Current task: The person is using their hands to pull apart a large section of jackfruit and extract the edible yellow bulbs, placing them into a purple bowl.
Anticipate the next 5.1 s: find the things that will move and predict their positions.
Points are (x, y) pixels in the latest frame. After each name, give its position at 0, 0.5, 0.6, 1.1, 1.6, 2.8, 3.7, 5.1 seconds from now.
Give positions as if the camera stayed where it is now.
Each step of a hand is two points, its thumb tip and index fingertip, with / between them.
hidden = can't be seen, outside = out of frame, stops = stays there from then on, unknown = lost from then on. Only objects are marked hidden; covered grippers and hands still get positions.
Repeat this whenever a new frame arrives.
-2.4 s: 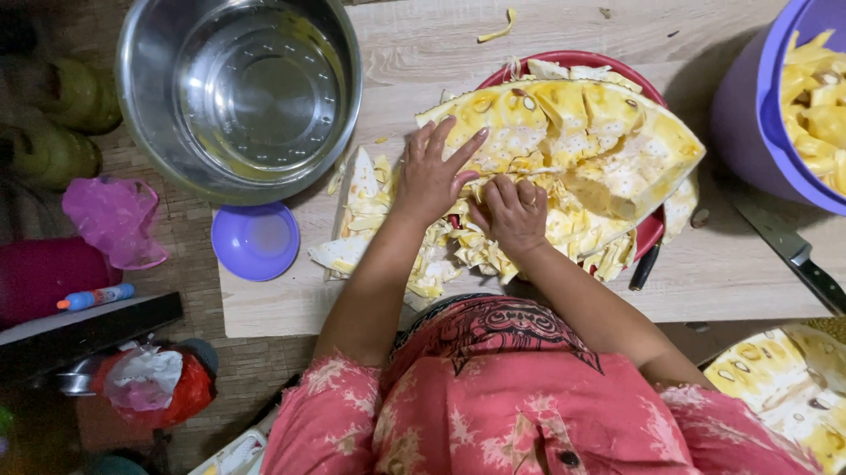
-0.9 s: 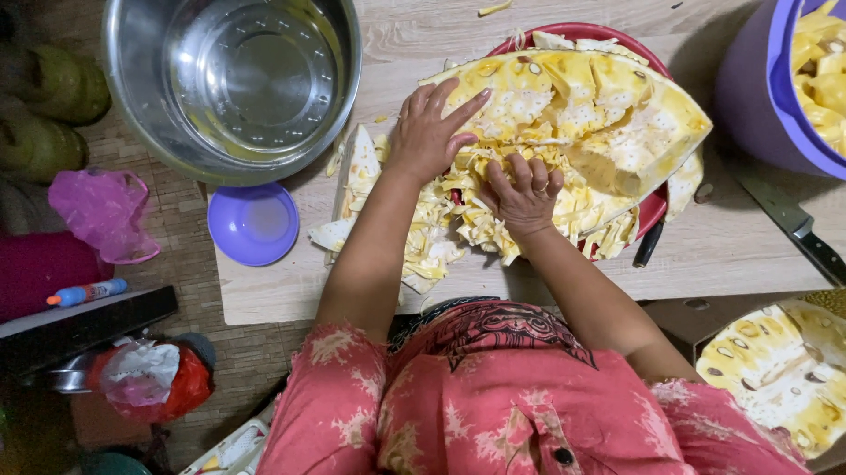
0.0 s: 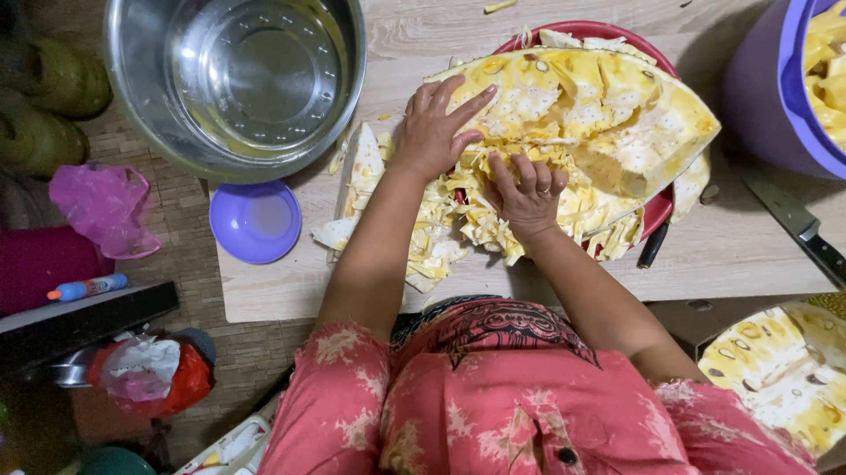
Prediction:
left hand: (478, 133)/(493, 89) (477, 134)/(492, 90) (478, 133)/(491, 89) (478, 130)/(492, 88) (479, 133)/(493, 91) (473, 144)/(488, 82) (474, 147)/(491, 82) (507, 164)/(515, 103)
right hand: (487, 175)/(494, 156) (480, 176)/(483, 162) (492, 193)/(484, 170) (483, 190)/(487, 177) (566, 221)/(574, 206) (490, 171)/(504, 161) (485, 165)/(501, 150) (558, 176)/(568, 163)

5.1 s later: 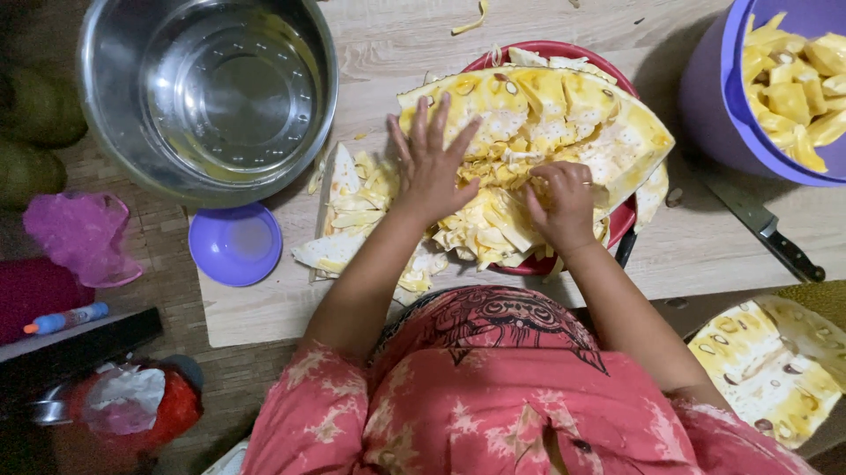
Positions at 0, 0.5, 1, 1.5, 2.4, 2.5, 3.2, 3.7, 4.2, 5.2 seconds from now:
left hand: (475, 176)/(478, 119) (491, 176)/(504, 151) (512, 177)/(508, 158) (509, 180)/(508, 168) (504, 176)/(498, 168) (504, 176)/(498, 167) (505, 179)/(498, 170) (490, 185)/(488, 162) (487, 181)/(493, 165) (486, 172)/(486, 156)
right hand: (526, 185)/(533, 173) (524, 184)/(526, 164) (504, 182)/(521, 170) (512, 187)/(522, 172) (518, 196)/(535, 192) (517, 201)/(531, 185) (542, 205)/(544, 196) (515, 210)/(515, 185) (493, 189)/(505, 172) (499, 193)/(505, 192)

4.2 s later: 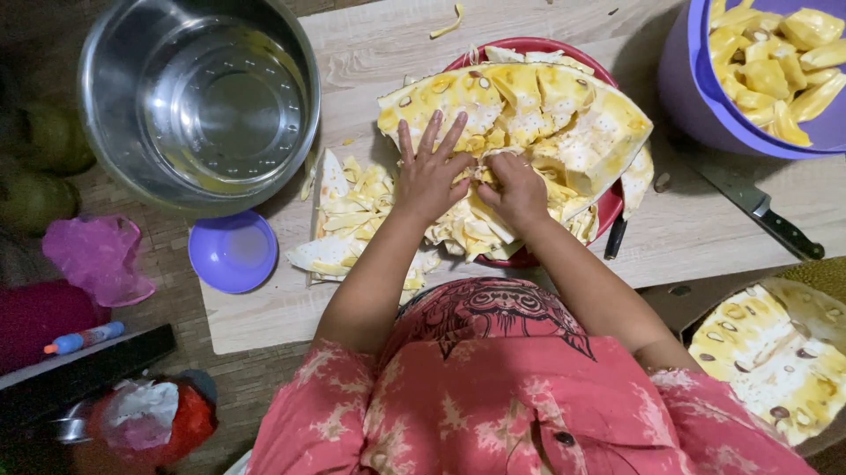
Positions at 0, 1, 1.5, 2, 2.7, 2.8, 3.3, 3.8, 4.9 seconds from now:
white jackfruit core strip: hidden hidden (521, 177) (540, 197) (545, 182) stops
left hand: (469, 179)/(473, 163) (467, 171)/(466, 155) (464, 169)/(464, 153) (460, 172)/(463, 155) (476, 147)/(472, 88) (476, 147)/(469, 88) (477, 149)/(471, 84) (468, 145)/(464, 85) (465, 136)/(458, 79)
right hand: (477, 187)/(487, 170) (484, 191)/(490, 190) (493, 194)/(499, 196) (542, 223)/(547, 227) (474, 152)/(486, 134) (478, 156)/(490, 153) (478, 155)/(487, 150) (474, 166)/(476, 151) (469, 192)/(466, 155)

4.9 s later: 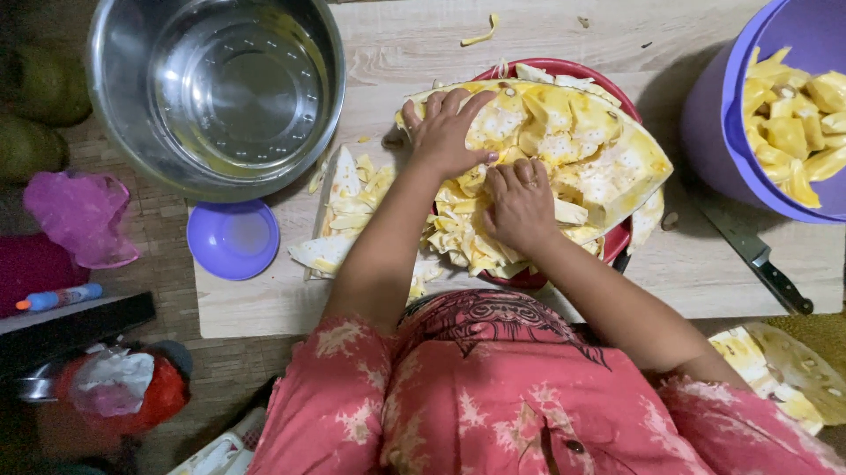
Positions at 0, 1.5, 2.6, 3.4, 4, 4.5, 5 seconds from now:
left hand: (493, 155)/(493, 96) (454, 165)/(485, 103) (452, 161)/(483, 95) stops
right hand: (487, 210)/(490, 173) (476, 187)/(495, 182) (486, 191)/(505, 199) (473, 197)/(459, 160) (487, 206)/(492, 191) (472, 192)/(479, 187) (492, 210)/(498, 188)

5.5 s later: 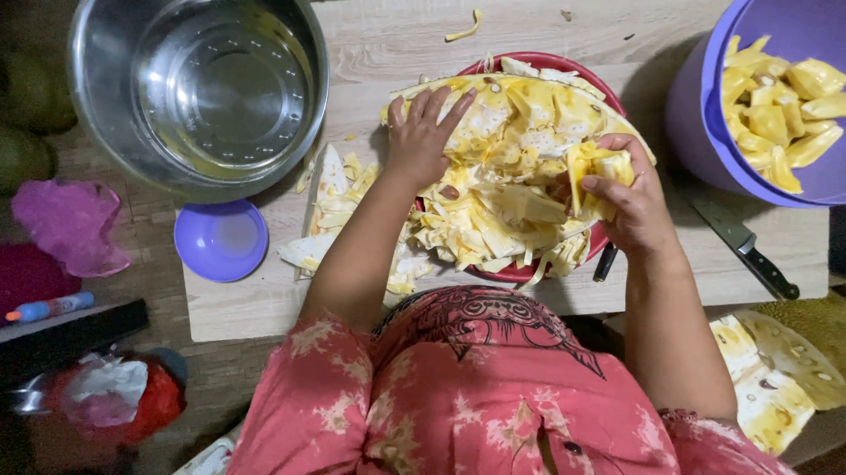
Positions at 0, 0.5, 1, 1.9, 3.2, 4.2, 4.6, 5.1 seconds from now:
yellow jackfruit bulb: (598, 177) (514, 202) (495, 210) (497, 206) (479, 210) (469, 205) (464, 208) (386, 232)
left hand: (434, 158)/(471, 92) (498, 212)/(489, 190) (485, 215)/(471, 185) (488, 221)/(475, 195) (457, 199)/(467, 171) (469, 211)/(452, 173) (472, 218)/(454, 174) (405, 241)/(396, 202)
right hand: (586, 186)/(603, 149) (517, 204)/(534, 174) (480, 243)/(507, 192) (495, 221)/(513, 186) (486, 223)/(501, 200) (500, 199)/(499, 196) (481, 211)/(483, 197) (457, 183)/(449, 173)

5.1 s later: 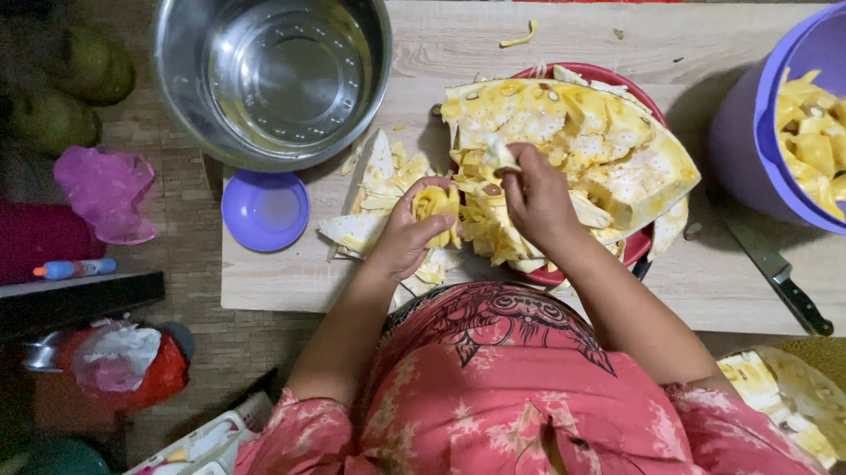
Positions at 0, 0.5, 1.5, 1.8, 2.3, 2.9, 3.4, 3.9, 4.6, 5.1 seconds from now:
yellow jackfruit bulb: (435, 208) (423, 189) (494, 187) (506, 189) (498, 213) (444, 181) (411, 185) (435, 192) (408, 210) (418, 220)
left hand: (453, 219)/(447, 181) (398, 192)/(403, 159) (480, 183)/(477, 155) (484, 183)/(494, 145) (492, 202)/(510, 170) (436, 163)/(456, 145) (384, 169)/(411, 153) (412, 167)/(439, 148) (400, 212)/(430, 161) (430, 249)/(457, 159)
right hand: (507, 171)/(500, 160) (433, 226)/(440, 167) (512, 199)/(536, 179) (515, 199)/(529, 179) (507, 214)/(513, 185) (496, 262)/(499, 259) (425, 222)/(421, 209) (472, 190)/(470, 189) (461, 176)/(457, 166) (441, 211)/(440, 206)

